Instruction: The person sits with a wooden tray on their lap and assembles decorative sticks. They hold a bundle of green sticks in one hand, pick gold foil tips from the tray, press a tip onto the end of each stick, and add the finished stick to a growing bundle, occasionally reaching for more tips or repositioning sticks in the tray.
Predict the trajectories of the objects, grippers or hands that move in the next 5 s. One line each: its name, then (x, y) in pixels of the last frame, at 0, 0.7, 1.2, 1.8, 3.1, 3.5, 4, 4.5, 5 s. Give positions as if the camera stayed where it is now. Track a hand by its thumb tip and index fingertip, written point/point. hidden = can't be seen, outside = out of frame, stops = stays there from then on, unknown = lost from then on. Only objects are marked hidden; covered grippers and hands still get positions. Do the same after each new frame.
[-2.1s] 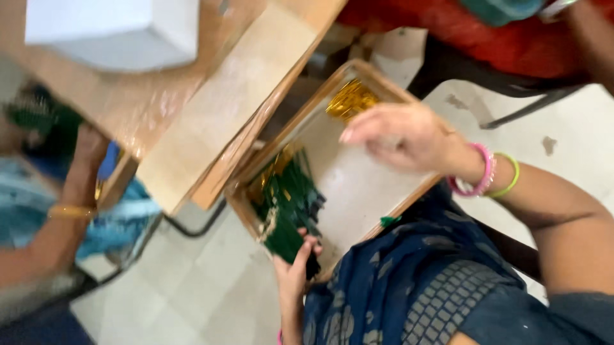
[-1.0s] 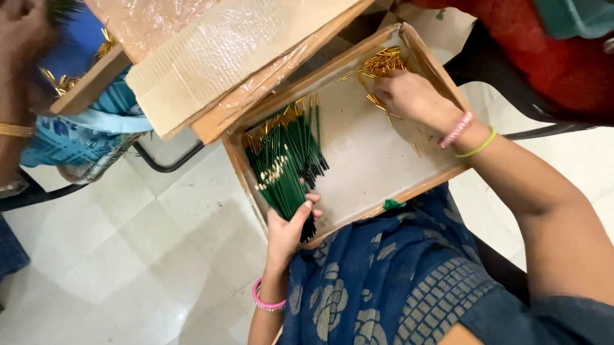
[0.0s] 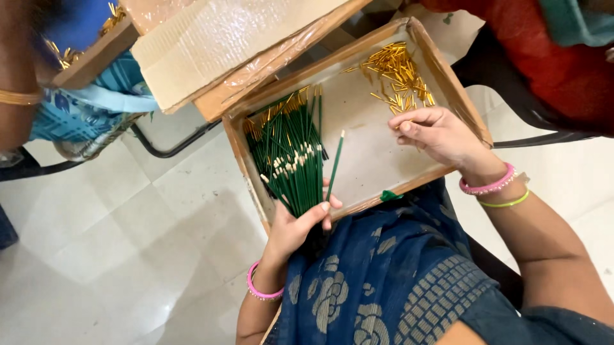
bundle of green sticks: (301, 187) (315, 201) (269, 180) (295, 171) (298, 181) (300, 187) (307, 193) (263, 179) (307, 162)
green stick: (335, 168) (358, 189) hidden hidden hidden hidden hidden hidden hidden
gold foil tip: (396, 127) (381, 153) hidden hidden hidden hidden hidden hidden hidden
green stick: hidden hidden hidden hidden (341, 173) (344, 187) (349, 181) hidden hidden
gold foil tip: hidden hidden hidden hidden (372, 114) (359, 161) (372, 145) hidden hidden
left hand: (326, 205)/(327, 183) (340, 220)/(344, 201) (279, 186)/(272, 177) (314, 182)/(312, 163) (325, 202)/(328, 185) (329, 211)/(331, 196) (335, 207)/(336, 193) (284, 181)/(284, 172) (322, 181)/(322, 165)
right hand: (406, 125)/(395, 122) (376, 154)/(371, 160) (341, 98)/(324, 92) (353, 104)/(344, 97) (383, 110)/(368, 106) (363, 150)/(356, 157) (362, 155)/(362, 162) (393, 99)/(392, 96) (375, 112)/(366, 109)

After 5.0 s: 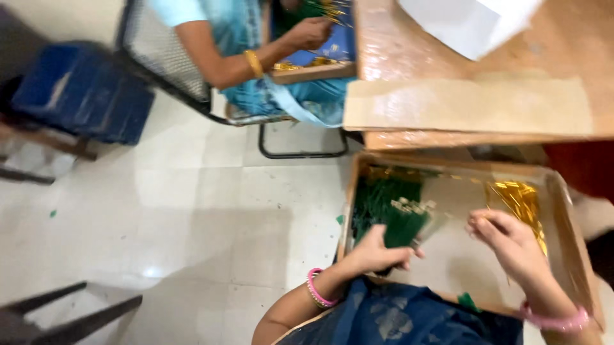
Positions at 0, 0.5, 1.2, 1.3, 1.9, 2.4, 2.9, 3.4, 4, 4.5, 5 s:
bundle of green sticks: (403, 225) (419, 239) (409, 222) (388, 214) (407, 222) (440, 225) (399, 255) (404, 268) (357, 225) (389, 238) (404, 258)
gold foil tip: (474, 222) (488, 234) hidden hidden hidden hidden hidden hidden hidden hidden hidden
green stick: hidden hidden hidden hidden hidden hidden (439, 265) (441, 283) hidden hidden hidden
gold foil tip: hidden hidden hidden hidden hidden hidden (481, 252) (464, 276) hidden hidden hidden
left hand: (406, 247)/(413, 235) (421, 267)/(437, 254) (395, 238)/(402, 219) (388, 230)/(390, 217) (414, 247)/(402, 217) (437, 253)/(445, 234) (412, 277)/(419, 272) (419, 292)/(428, 286) (363, 236)/(367, 219) (400, 257)/(404, 259) (417, 281)/(425, 275)
right hand: (477, 225)/(469, 219) (503, 231)/(489, 227) (483, 240)/(485, 222) (510, 241)/(514, 225) (509, 229)/(513, 217) (503, 225)/(491, 220) (500, 250)/(487, 247) (472, 269)/(465, 272) (487, 224)/(482, 215) (497, 233)/(495, 230) (477, 259)/(466, 257)

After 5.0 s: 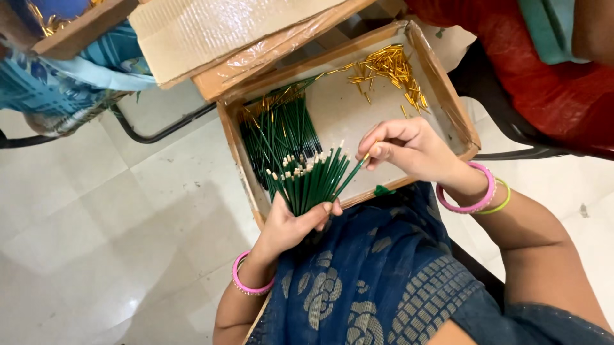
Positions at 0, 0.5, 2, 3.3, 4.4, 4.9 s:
bundle of green sticks: (307, 187) (297, 163) (315, 163) (305, 184) (285, 164) (298, 175)
gold foil tip: (367, 155) (315, 125) hidden hidden hidden hidden
left hand: (329, 203)/(334, 191) (296, 173)/(289, 156) (317, 179)/(321, 168) (329, 198)/(335, 185) (297, 175)/(296, 163) (323, 189)/(325, 170)
right hand: (373, 146)/(364, 149) (338, 135)/(338, 127) (333, 140)/(336, 142) (373, 133)/(365, 136) (352, 92)/(350, 79) (362, 117)/(349, 118)

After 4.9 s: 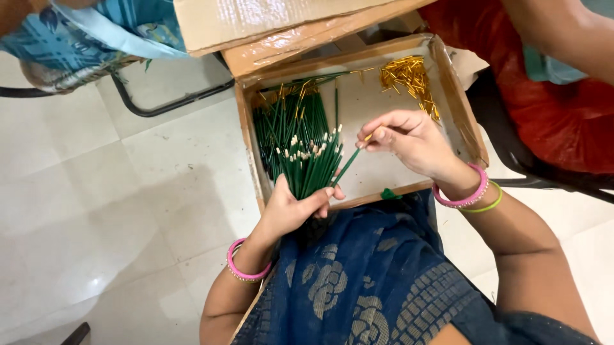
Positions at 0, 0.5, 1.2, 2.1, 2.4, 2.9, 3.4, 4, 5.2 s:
bundle of green sticks: (309, 172) (317, 174) (274, 161) (309, 173) (329, 175) (272, 158) (307, 163) (325, 176) (310, 166)
gold foil tip: (369, 137) (372, 152) hidden hidden hidden hidden hidden hidden hidden
green stick: hidden hidden hidden hidden hidden hidden (344, 155) (353, 167) hidden
gold foil tip: hidden hidden hidden hidden hidden hidden (372, 126) (376, 146) hidden
left hand: (331, 189)/(336, 172) (338, 193)/(347, 178) (293, 169)/(296, 163) (334, 190)/(341, 176) (337, 186)/(341, 177) (290, 169)/(294, 161) (328, 175)/(333, 170) (342, 186)/(344, 171) (333, 173)/(341, 171)
right hand: (381, 129)/(368, 127) (373, 149)/(370, 152) (369, 76)/(364, 72) (372, 150)/(363, 149) (358, 152)/(357, 157) (385, 79)/(382, 72) (379, 123)/(369, 122) (371, 151)/(368, 155) (386, 134)/(377, 130)

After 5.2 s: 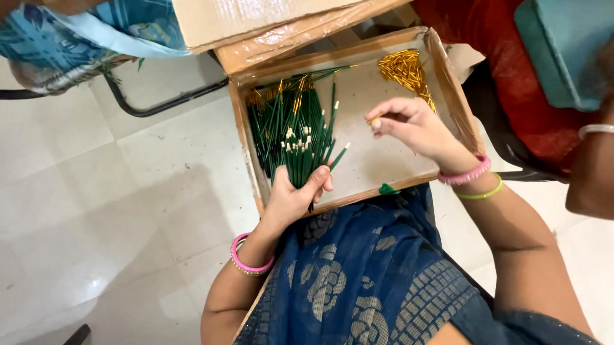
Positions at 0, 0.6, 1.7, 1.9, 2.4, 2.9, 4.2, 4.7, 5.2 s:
bundle of green sticks: (302, 162) (312, 170) (288, 166) (290, 163) (304, 176) (336, 181) (299, 182) (323, 177) (289, 169)
green stick: (338, 159) (351, 168) hidden hidden hidden hidden hidden hidden hidden
gold foil tip: (372, 122) (366, 154) hidden hidden hidden hidden hidden hidden hidden
green stick: hidden hidden hidden (323, 157) (348, 178) hidden hidden hidden hidden
green stick: hidden hidden hidden hidden hidden hidden (354, 166) (329, 149) hidden
gold foil tip: hidden hidden hidden hidden hidden hidden (382, 143) (346, 129) hidden
left hand: (326, 168)/(334, 166) (339, 175)/(345, 176) (306, 169)/(306, 167) (313, 168)/(316, 165) (333, 184)/(338, 182) (338, 186)/(342, 165) (328, 185)/(331, 181) (313, 185)/(316, 160) (301, 181)/(304, 173)
right hand: (378, 127)/(369, 123) (368, 152)/(364, 154) (402, 125)/(408, 120) (399, 122)/(403, 118) (380, 155)/(369, 154) (360, 157)/(357, 159) (390, 138)/(383, 139) (352, 145)/(348, 142) (407, 113)/(409, 109)

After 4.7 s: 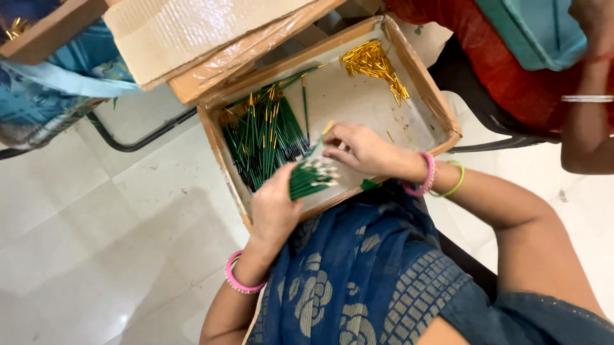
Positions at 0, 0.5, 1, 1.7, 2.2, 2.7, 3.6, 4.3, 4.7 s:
bundle of green sticks: (309, 178) (279, 174) (285, 170) (324, 181) (251, 169) (291, 171) (279, 161) (269, 159) (272, 159)
gold foil tip: hidden hidden (374, 115) (359, 139) hidden hidden hidden hidden hidden
left hand: (301, 188)/(299, 162) (292, 184)/(295, 176) (312, 172)/(316, 178) (324, 189)/(325, 164) (270, 170)/(272, 160) (313, 174)/(318, 172) (277, 173)/(271, 155) (282, 163)/(283, 162) (285, 161)/(286, 161)
right hand: (335, 142)/(333, 139) (393, 99)/(394, 94) (368, 125)/(361, 122) (348, 149)/(347, 154) (387, 85)/(388, 86) (377, 103)/(369, 98) (334, 114)/(325, 112) (367, 80)/(364, 75) (320, 128)/(312, 120)

